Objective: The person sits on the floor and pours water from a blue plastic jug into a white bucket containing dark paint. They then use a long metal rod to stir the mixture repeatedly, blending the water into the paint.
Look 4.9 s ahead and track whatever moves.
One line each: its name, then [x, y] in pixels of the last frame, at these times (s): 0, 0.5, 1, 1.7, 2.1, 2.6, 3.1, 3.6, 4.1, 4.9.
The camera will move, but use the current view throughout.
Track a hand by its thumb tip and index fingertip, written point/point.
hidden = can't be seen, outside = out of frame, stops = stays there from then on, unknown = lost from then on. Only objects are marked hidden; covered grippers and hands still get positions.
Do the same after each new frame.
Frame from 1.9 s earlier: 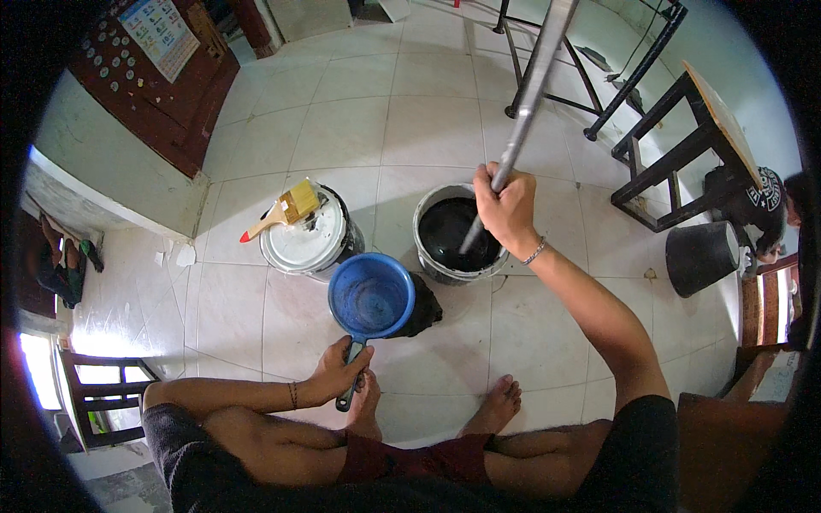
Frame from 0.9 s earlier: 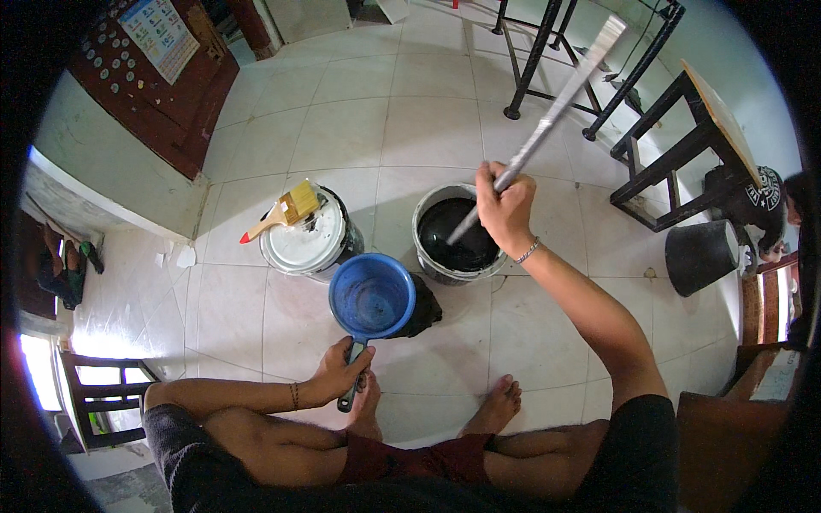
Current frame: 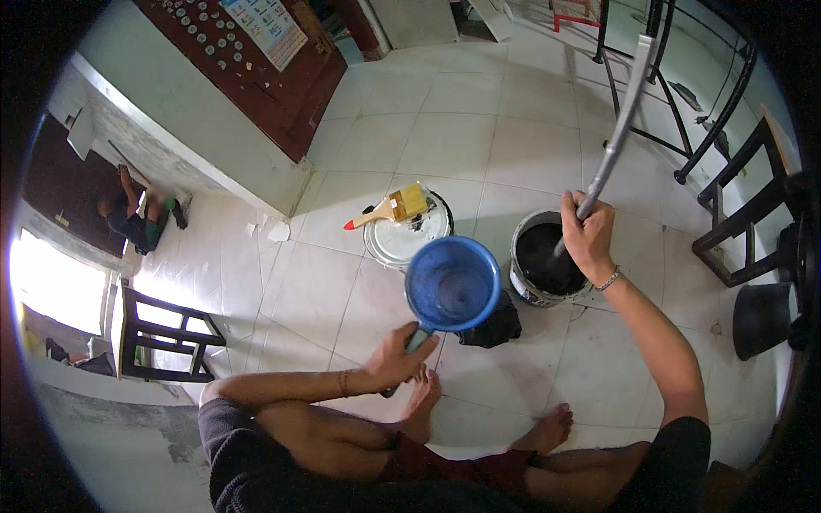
blue plastic jug with handle: [452, 287] [394, 236] [399, 229] [397, 221] stops
long metal rod: [602, 176] [597, 171] [613, 165] [606, 174] [630, 187] [613, 179] [644, 164] [716, 144] [706, 172] [714, 162]
left hand: [436, 339]/[424, 346] [382, 291]/[370, 306] [383, 272]/[372, 286] [374, 259]/[367, 274] [370, 257]/[357, 262] [359, 252]/[336, 237] [388, 339]/[386, 269] [465, 412]/[481, 352] [461, 417]/[479, 356] [472, 421]/[480, 360]
right hand: [567, 192]/[578, 220] [565, 194]/[577, 220] [571, 188]/[582, 217] [582, 183]/[592, 213] [592, 183]/[597, 212] [581, 187]/[591, 211] [609, 153]/[623, 195] [688, 107]/[697, 168] [721, 88]/[723, 150] [745, 65]/[746, 122]

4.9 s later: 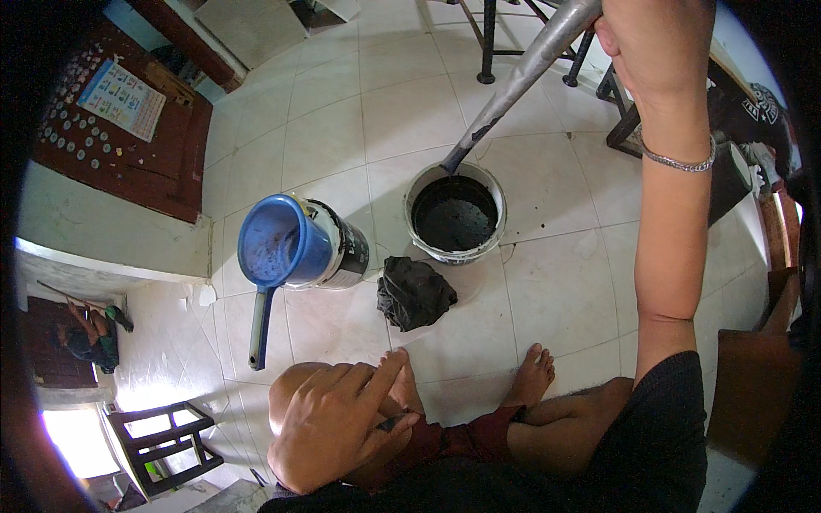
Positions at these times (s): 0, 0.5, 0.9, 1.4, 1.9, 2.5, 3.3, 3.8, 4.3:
blue plastic jug with handle: [281, 244] [281, 244] [283, 244] [286, 243] [261, 215] [361, 176] [391, 177] [395, 170] [403, 164]
long metal rod: [562, 31] [474, 83] [460, 118] [445, 129] [449, 123] [477, 106] [480, 115] [486, 113] [511, 124]
left hand: [418, 420]/[398, 357] [296, 340]/[272, 307] [274, 279]/[249, 299] [269, 260]/[285, 293] [249, 245]/[262, 279] [352, 221]/[337, 239] [383, 219]/[359, 223] [383, 217]/[363, 214] [387, 216]/[369, 209]

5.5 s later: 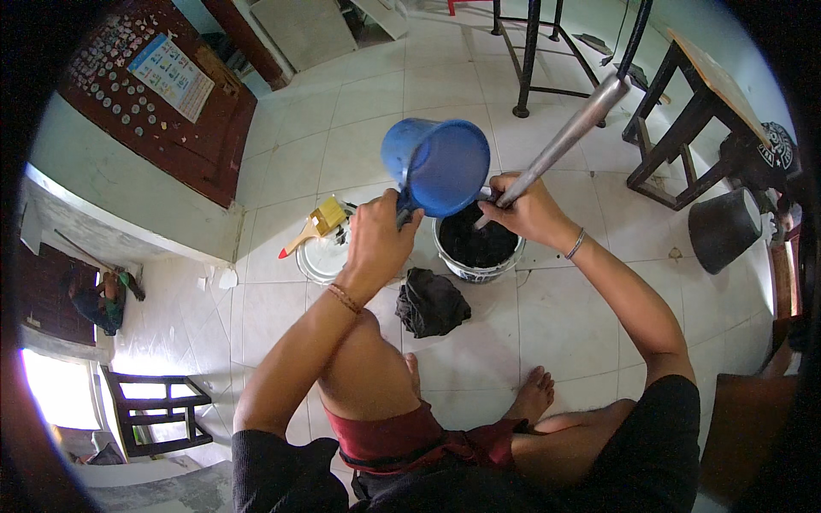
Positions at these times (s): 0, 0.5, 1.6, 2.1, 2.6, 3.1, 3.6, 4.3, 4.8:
blue plastic jug with handle: [435, 168] [344, 168] [323, 183] [341, 192] [345, 194] [350, 197] [352, 200] stops
long metal rod: [540, 164] [522, 162] [513, 151] [528, 158] [543, 167] [555, 167] [559, 170] [542, 159] [544, 164]
left hand: [420, 212]/[399, 209] [337, 230]/[324, 239] [318, 243]/[309, 261] [329, 255]/[312, 265] [331, 256]/[315, 261] [334, 259]/[317, 264] stops
right hand: [484, 209]/[499, 202] [481, 194]/[493, 195] [487, 203]/[500, 203] [489, 201]/[501, 204] [500, 185]/[510, 196] [506, 179]/[517, 191] [507, 178]/[515, 188] [494, 188]/[506, 195] [491, 184]/[506, 191]

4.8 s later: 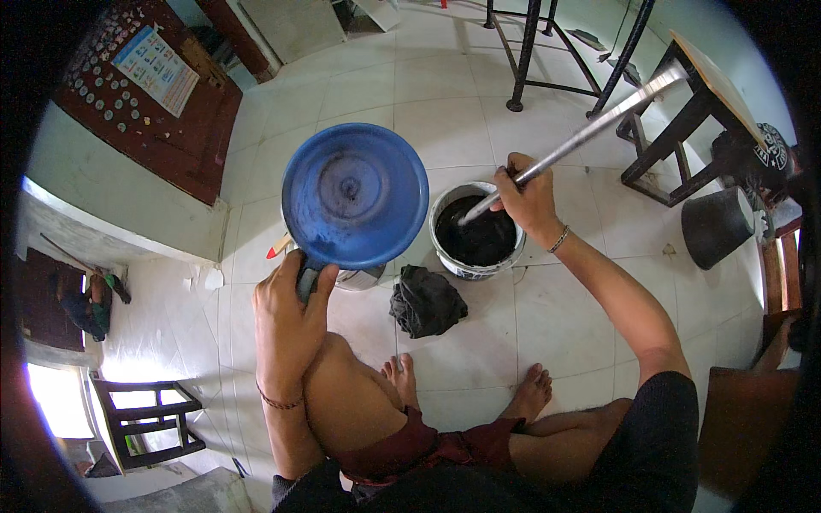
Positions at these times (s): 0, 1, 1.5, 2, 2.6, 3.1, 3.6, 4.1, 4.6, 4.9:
long metal rod: [548, 160] [527, 159] [496, 148] [511, 146] [550, 161] [540, 160] [490, 150] [506, 145] [529, 148] [507, 144]
right hand: [493, 179]/[508, 187] [488, 183]/[501, 188] [481, 183]/[496, 193] [486, 191]/[501, 198] [494, 173]/[508, 184] [489, 178]/[502, 187] [481, 186]/[495, 194] [480, 194]/[493, 201] [488, 178]/[501, 190] [487, 178]/[501, 188]

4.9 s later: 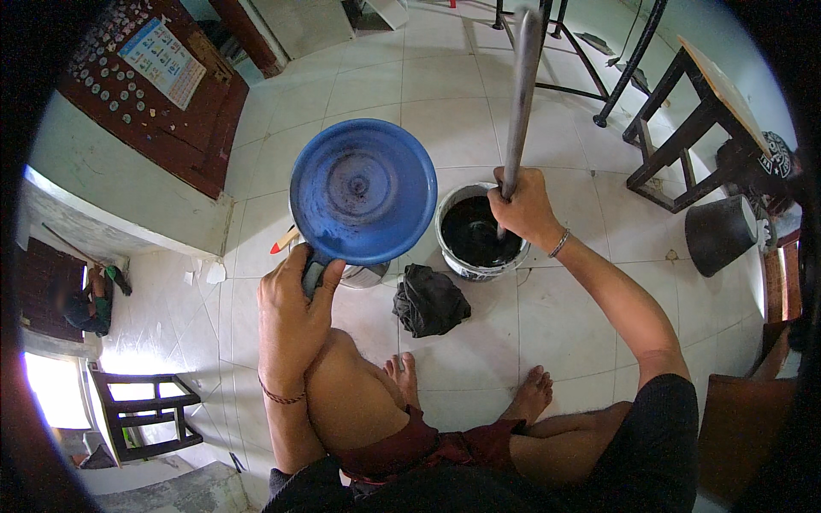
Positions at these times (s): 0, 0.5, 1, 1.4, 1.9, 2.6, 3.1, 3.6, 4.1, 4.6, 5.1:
long metal rod: [516, 146] [531, 148] [549, 155] [541, 149] [556, 158] [534, 150] [537, 152] [547, 162] [538, 158] [580, 116] [635, 86]
left hand: [343, 261]/[322, 264] [343, 262]/[321, 263] [342, 262]/[321, 263] [341, 263]/[321, 265] [342, 265]/[320, 265] [341, 262]/[320, 264] [343, 263]/[321, 264] [342, 264]/[320, 266] [340, 264]/[320, 265] [330, 270]/[310, 273] [331, 270]/[309, 275]
right hand: [494, 179]/[508, 189] [497, 185]/[508, 193] [496, 183]/[509, 190] [497, 185]/[510, 194] [497, 176]/[512, 188] [491, 188]/[505, 197] [485, 189]/[496, 197] [487, 186]/[502, 195] [486, 183]/[502, 191] [522, 139]/[541, 160] [581, 76]/[603, 106]

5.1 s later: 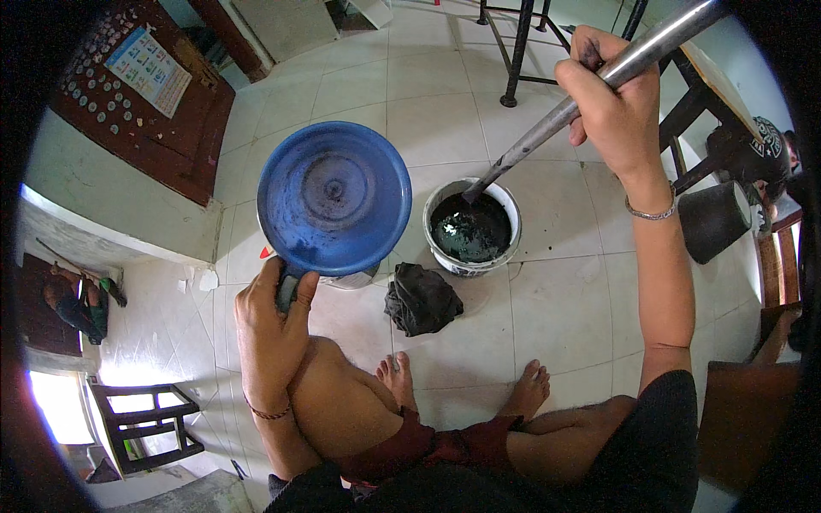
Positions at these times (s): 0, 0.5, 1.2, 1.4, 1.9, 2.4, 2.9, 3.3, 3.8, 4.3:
long metal rod: [618, 71] [626, 67] [638, 64] [643, 63] [648, 67] [647, 66] [643, 68] [639, 69] [635, 71] [632, 73]
right hand: [562, 62]/[585, 92] [574, 54]/[601, 88] [601, 47]/[628, 75] [603, 42]/[629, 73] [609, 38]/[643, 70] [608, 38]/[642, 70] [603, 39]/[639, 69] [602, 43]/[640, 76] [597, 48]/[631, 80] [595, 48]/[629, 81]

